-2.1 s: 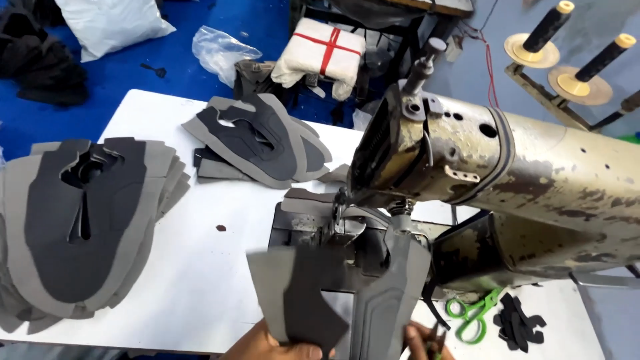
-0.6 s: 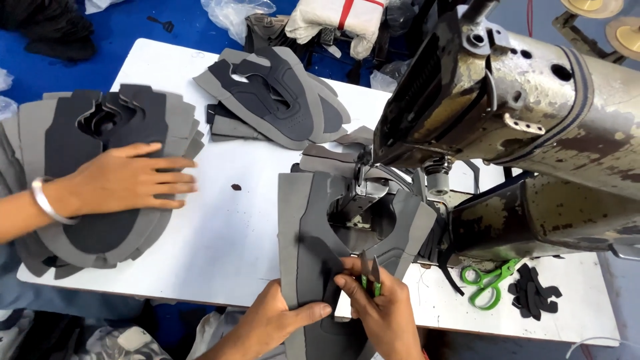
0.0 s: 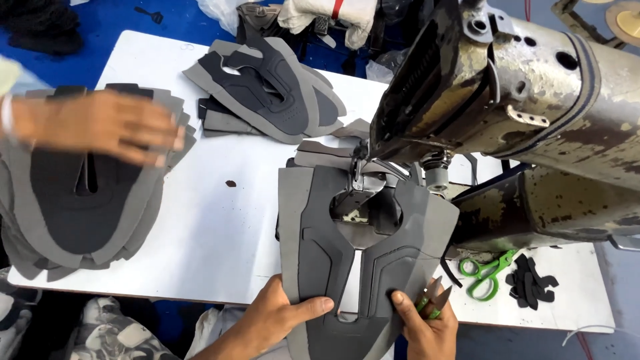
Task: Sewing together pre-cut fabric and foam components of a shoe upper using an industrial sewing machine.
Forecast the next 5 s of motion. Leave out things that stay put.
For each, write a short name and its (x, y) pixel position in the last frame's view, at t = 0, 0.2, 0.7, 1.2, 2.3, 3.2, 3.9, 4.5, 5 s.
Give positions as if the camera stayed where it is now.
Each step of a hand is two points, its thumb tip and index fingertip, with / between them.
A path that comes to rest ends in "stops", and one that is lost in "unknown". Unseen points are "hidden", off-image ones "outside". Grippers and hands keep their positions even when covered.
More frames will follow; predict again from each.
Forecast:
grey and black shoe upper: (355, 275) (357, 273) (356, 274) (355, 274) (331, 271) (358, 254) (322, 228) (312, 192) (312, 198)
green-handled thread snips: (432, 302) (436, 299) (434, 308) (434, 303) (394, 269) (411, 292) (376, 243) (359, 208) (373, 199)
left hand: (329, 303)/(327, 288) (330, 301)/(329, 287) (326, 298)/(326, 284) (328, 301)/(322, 292) (328, 331)/(331, 312) (355, 275)/(349, 255) (348, 206)/(348, 211) (337, 173)/(340, 175) (337, 169)/(339, 174)
right hand: (398, 295)/(411, 279) (400, 292)/(412, 275) (399, 295)/(417, 277) (398, 293)/(413, 276) (362, 270)/(359, 257) (373, 276)/(380, 265) (346, 239)/(348, 246) (330, 199)/(328, 212) (346, 193)/(347, 206)

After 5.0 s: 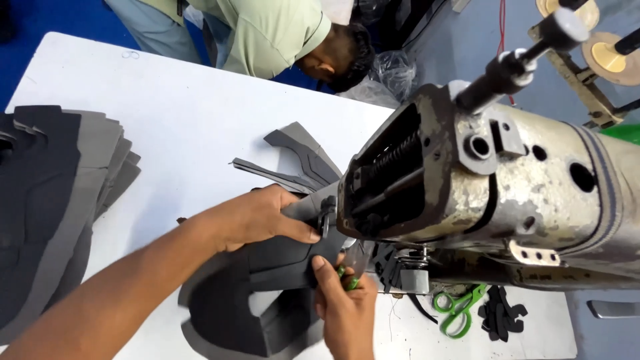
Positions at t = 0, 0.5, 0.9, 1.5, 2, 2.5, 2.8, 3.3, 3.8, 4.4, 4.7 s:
grey and black shoe upper: (280, 268) (282, 266) (290, 269) (334, 268) (337, 270) (337, 267) (334, 254) (332, 232) (324, 242) (311, 238) (311, 238)
grey and black shoe upper: (298, 165) (298, 165) (298, 165) (298, 165) (298, 165) (298, 165) (298, 165) (298, 165) (233, 164) (208, 172) (190, 182)
green-handled thread snips: (353, 268) (360, 262) (363, 260) (425, 329) (420, 347) (414, 350) (416, 331) (375, 337) hidden hidden hidden
left hand: (311, 240)/(315, 236) (308, 251)/(313, 226) (314, 247)/(313, 222) (322, 256)/(324, 248) (325, 280)/(323, 259) (323, 274)/(323, 258) (326, 260)/(323, 245) (317, 251)/(314, 227) (268, 204)/(251, 159) (233, 234)/(211, 214) (222, 242)/(204, 225)
right hand: (321, 258)/(322, 275) (331, 252)/(324, 258) (339, 246)/(331, 265) (383, 309)/(404, 294) (371, 323)/(401, 293) (366, 323)/(396, 293) (371, 309)/(394, 290) (402, 317)/(369, 297) unknown

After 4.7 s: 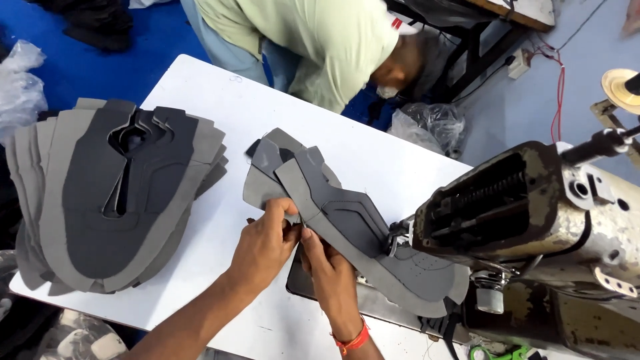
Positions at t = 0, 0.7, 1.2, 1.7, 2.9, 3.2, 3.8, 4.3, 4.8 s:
grey and black shoe upper: (365, 238) (379, 252) (361, 261) (362, 256) (391, 240) (399, 234) (401, 233) (396, 224) (398, 227)
grey and black shoe upper: (272, 175) (309, 146) stops
green-handled thread snips: hidden (390, 317) (426, 284) (422, 280) (449, 290) (449, 282) (424, 288) (445, 267) (439, 283)
left hand: (296, 227)/(288, 210) (382, 226)/(387, 195) (389, 248)/(396, 229) (386, 244)/(393, 227) (382, 267)/(377, 226) (387, 250)/(387, 210) (383, 266)/(379, 214) (383, 245)/(390, 196) (388, 217)/(411, 204)
right hand: (310, 232)/(300, 248) (371, 298)/(394, 271) (399, 273)/(410, 252) (399, 269)/(409, 250) (424, 283)/(438, 261) (425, 275)/(431, 257) (404, 280)/(409, 259) (422, 253)/(415, 265) (418, 274)/(421, 257)

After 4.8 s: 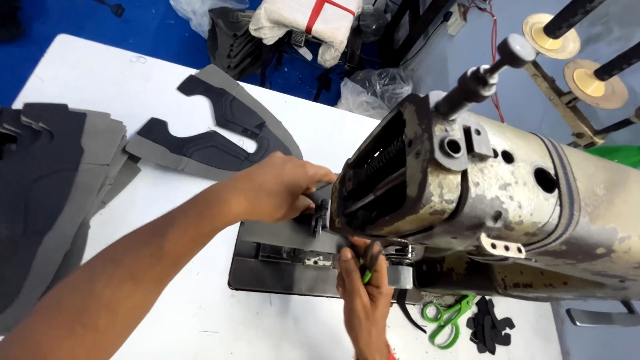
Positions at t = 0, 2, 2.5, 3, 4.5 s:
grey and black shoe upper: (305, 220) (276, 246) stops
grey and black shoe upper: (30, 210) outside (312, 349) outside (275, 358)
green-handled thread snips: (369, 265) (284, 354) outside outside outside
small black fabric strip: hidden (243, 344) (290, 347) (350, 352) hidden
left hand: (305, 207)/(328, 190) outside outside/(258, 349) outside outside
right hand: (347, 260)/(350, 242) (264, 358)/(263, 343) (387, 359)/(383, 356) outside/(379, 354) (298, 354)/(312, 328)

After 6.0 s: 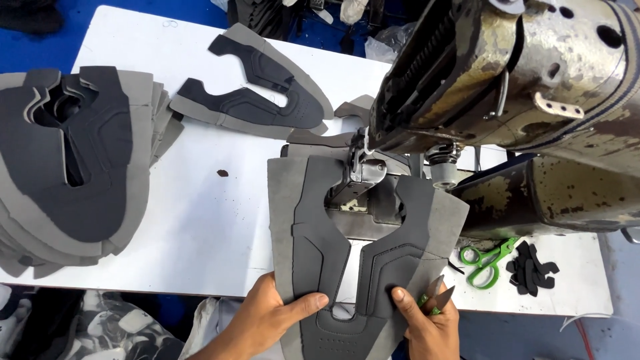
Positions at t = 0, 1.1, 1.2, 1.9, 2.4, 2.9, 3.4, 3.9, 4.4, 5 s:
grey and black shoe upper: (355, 270) (353, 271) (351, 270) (341, 273) (347, 260) (362, 246) (316, 243) (304, 202) (300, 195) (310, 198)
green-handled thread snips: (435, 300) (433, 298) (433, 297) (395, 271) (401, 274) (416, 293) (383, 256) (360, 227) (367, 205) (386, 198)
left hand: (323, 299)/(316, 279) (323, 303)/(317, 283) (322, 304)/(317, 283) (326, 320)/(322, 282) (327, 322)/(322, 302) (352, 266)/(350, 253) (347, 220)/(341, 222) (335, 182)/(338, 182) (336, 169)/(338, 171) (338, 174)/(342, 159)
right hand: (397, 289)/(407, 274) (395, 289)/(406, 268) (395, 289)/(406, 267) (361, 269)/(366, 244) (349, 272)/(356, 251) (369, 273)/(380, 257) (348, 253)/(358, 262) (327, 215)/(327, 219) (334, 196)/(337, 208) (356, 186)/(351, 203)

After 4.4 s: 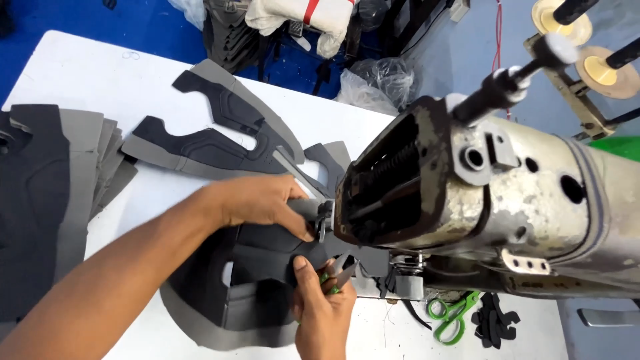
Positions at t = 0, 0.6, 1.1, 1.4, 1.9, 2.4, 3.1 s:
grey and black shoe upper: (265, 265) (276, 269) (308, 269) (332, 266) (334, 275) (334, 276) (332, 255)
green-handled thread snips: (338, 277) (359, 270) (382, 283) (425, 308) (418, 344) (418, 358) (417, 331)
left hand: (306, 244)/(308, 240) (307, 254)/(315, 225) (315, 258)/(315, 230) (321, 263)/(318, 249) (321, 277)/(322, 260) (317, 289)/(316, 268) (322, 262)/(318, 242)
right hand: (304, 264)/(306, 278) (328, 254)/(321, 272) (362, 262)/(359, 269) (402, 300)/(405, 301) (368, 327)/(395, 297) (364, 337)/(398, 300) (370, 308)/(393, 291)

